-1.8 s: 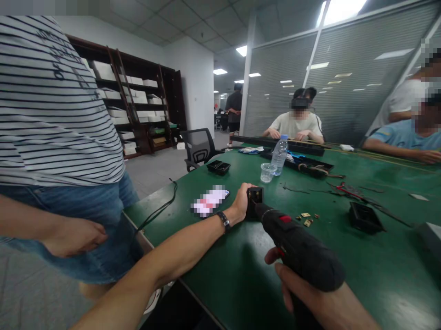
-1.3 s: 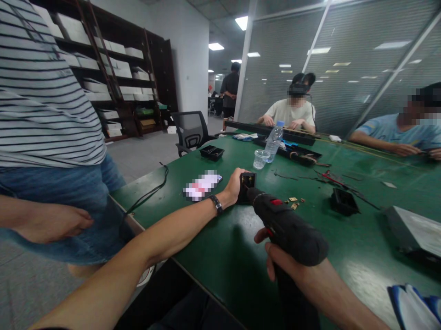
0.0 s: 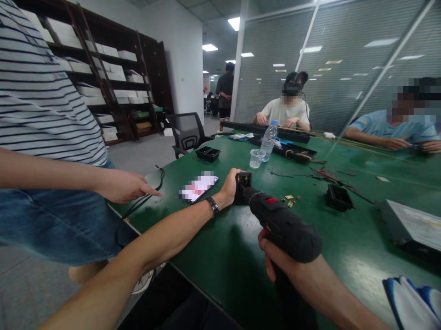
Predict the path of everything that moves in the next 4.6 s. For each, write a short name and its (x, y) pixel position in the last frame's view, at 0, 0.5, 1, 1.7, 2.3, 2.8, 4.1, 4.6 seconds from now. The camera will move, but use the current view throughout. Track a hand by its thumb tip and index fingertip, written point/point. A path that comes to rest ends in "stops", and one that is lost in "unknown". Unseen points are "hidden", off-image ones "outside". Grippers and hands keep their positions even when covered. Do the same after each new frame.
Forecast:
right hand: (259, 240)/(264, 256) (259, 240)/(254, 245) (258, 240)/(258, 246) (257, 238)/(257, 242) (256, 237)/(257, 226) (259, 239)/(262, 252) (259, 236)/(269, 263) (260, 238)/(269, 261)

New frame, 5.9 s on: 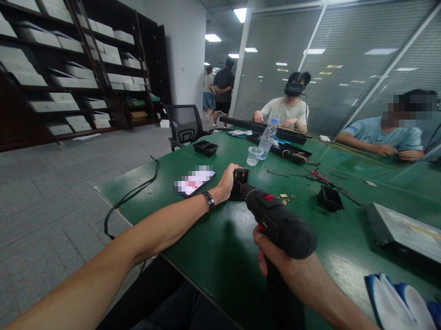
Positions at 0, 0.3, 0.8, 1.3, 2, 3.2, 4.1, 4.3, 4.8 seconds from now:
right hand: (255, 234)/(266, 265) (254, 232)/(266, 265) (254, 232)/(262, 260) (255, 233)/(266, 265) (255, 233)/(264, 266) (255, 232)/(261, 256) (255, 233)/(259, 255) (255, 234)/(263, 260) (255, 233)/(261, 255)

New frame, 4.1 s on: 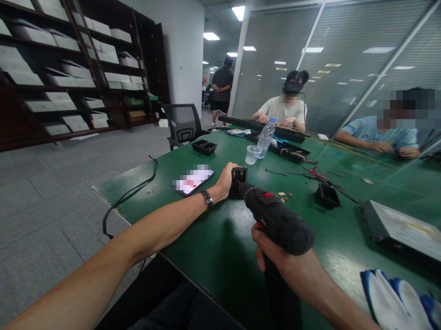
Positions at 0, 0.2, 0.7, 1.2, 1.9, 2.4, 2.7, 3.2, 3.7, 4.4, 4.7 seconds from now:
right hand: (253, 232)/(257, 253) (253, 232)/(261, 258) (253, 231)/(259, 253) (252, 231)/(255, 247) (253, 231)/(258, 251) (253, 231)/(253, 245) (252, 232)/(258, 252) (253, 232)/(258, 250) (251, 232)/(260, 256) (253, 232)/(259, 253) (253, 230)/(256, 249)

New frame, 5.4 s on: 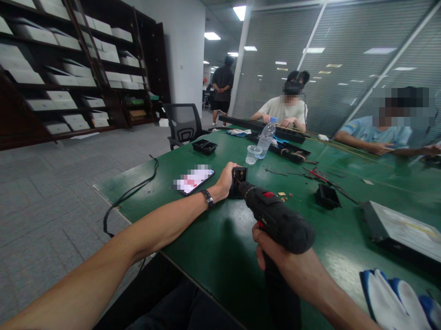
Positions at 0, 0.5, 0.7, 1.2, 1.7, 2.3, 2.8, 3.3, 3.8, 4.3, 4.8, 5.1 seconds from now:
right hand: (252, 230)/(259, 252) (253, 231)/(259, 253) (253, 230)/(260, 253) (252, 230)/(262, 256) (253, 230)/(262, 256) (253, 230)/(262, 256) (253, 230)/(261, 254) (253, 231)/(263, 259) (253, 230)/(257, 250) (252, 231)/(260, 255) stops

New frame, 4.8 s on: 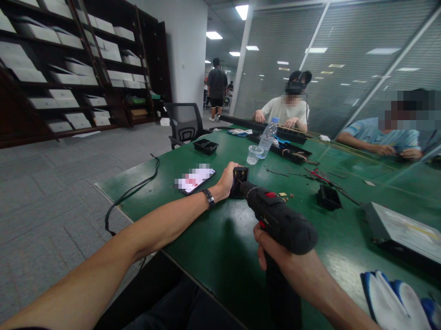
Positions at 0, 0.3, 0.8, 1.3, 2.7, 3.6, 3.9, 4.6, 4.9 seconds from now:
right hand: (253, 229)/(265, 260) (254, 229)/(262, 259) (253, 229)/(260, 255) (253, 229)/(255, 242) (253, 229)/(260, 253) (254, 229)/(261, 257) stops

